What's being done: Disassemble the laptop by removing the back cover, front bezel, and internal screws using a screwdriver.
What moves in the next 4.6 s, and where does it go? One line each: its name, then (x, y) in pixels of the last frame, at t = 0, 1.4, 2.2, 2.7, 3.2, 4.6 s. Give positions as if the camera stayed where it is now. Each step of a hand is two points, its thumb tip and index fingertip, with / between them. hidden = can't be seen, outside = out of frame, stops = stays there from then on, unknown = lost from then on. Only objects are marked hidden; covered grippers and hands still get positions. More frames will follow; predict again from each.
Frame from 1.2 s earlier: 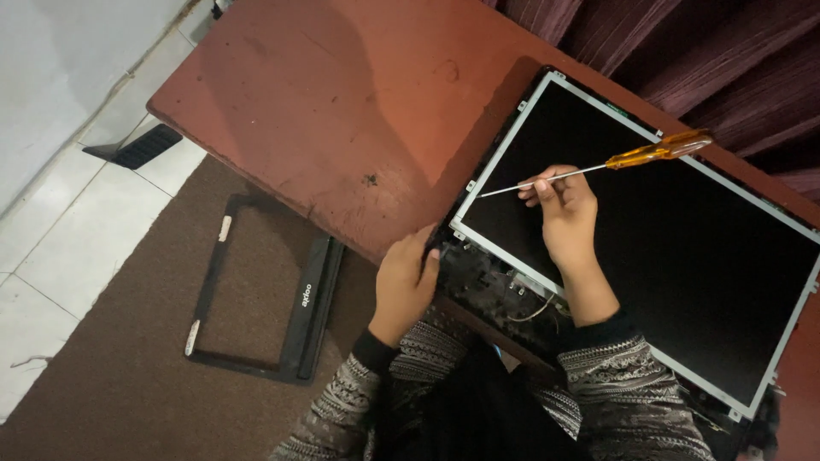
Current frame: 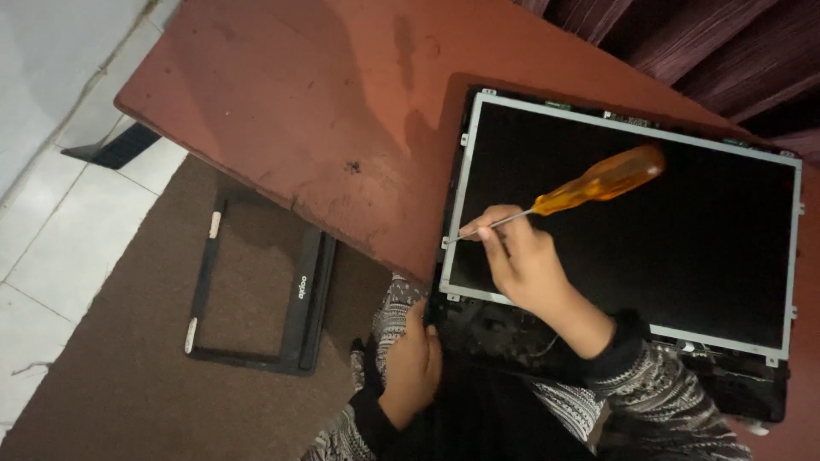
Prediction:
orange-handled screwdriver: (564, 197) (552, 211) (490, 219) (478, 211) (518, 242) (521, 208)
left hand: (433, 330)/(427, 303) (433, 331)/(430, 304) (481, 243)/(496, 174) (521, 218)/(460, 224) (498, 264)/(479, 235) (466, 251)/(439, 235)
right hand: (484, 233)/(485, 224) (474, 239)/(473, 228) (457, 249)/(459, 250) (514, 231)/(499, 211) (539, 232)/(504, 241) (453, 237)/(448, 224)

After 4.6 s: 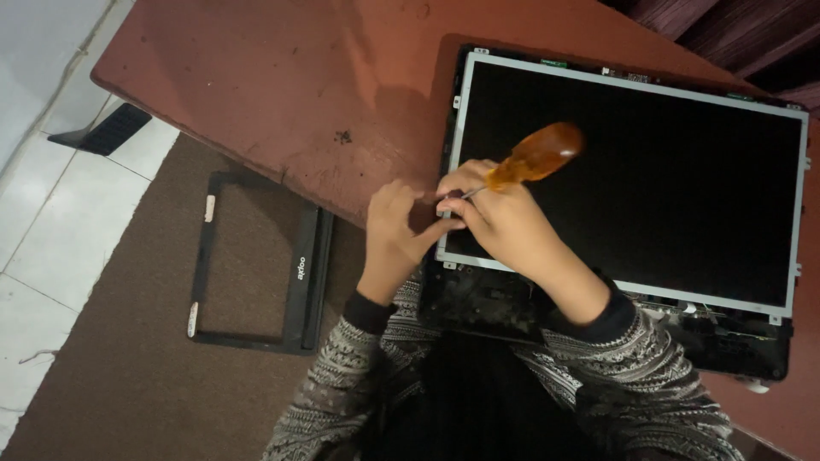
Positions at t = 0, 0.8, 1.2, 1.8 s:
orange-handled screwdriver: (515, 168) (505, 142) (531, 162) (511, 166)
left hand: (460, 217)/(432, 201) (443, 210)/(433, 208) stops
right hand: (446, 201)/(439, 187) (443, 196)/(435, 188) (444, 194)/(455, 208) (446, 196)/(445, 199)

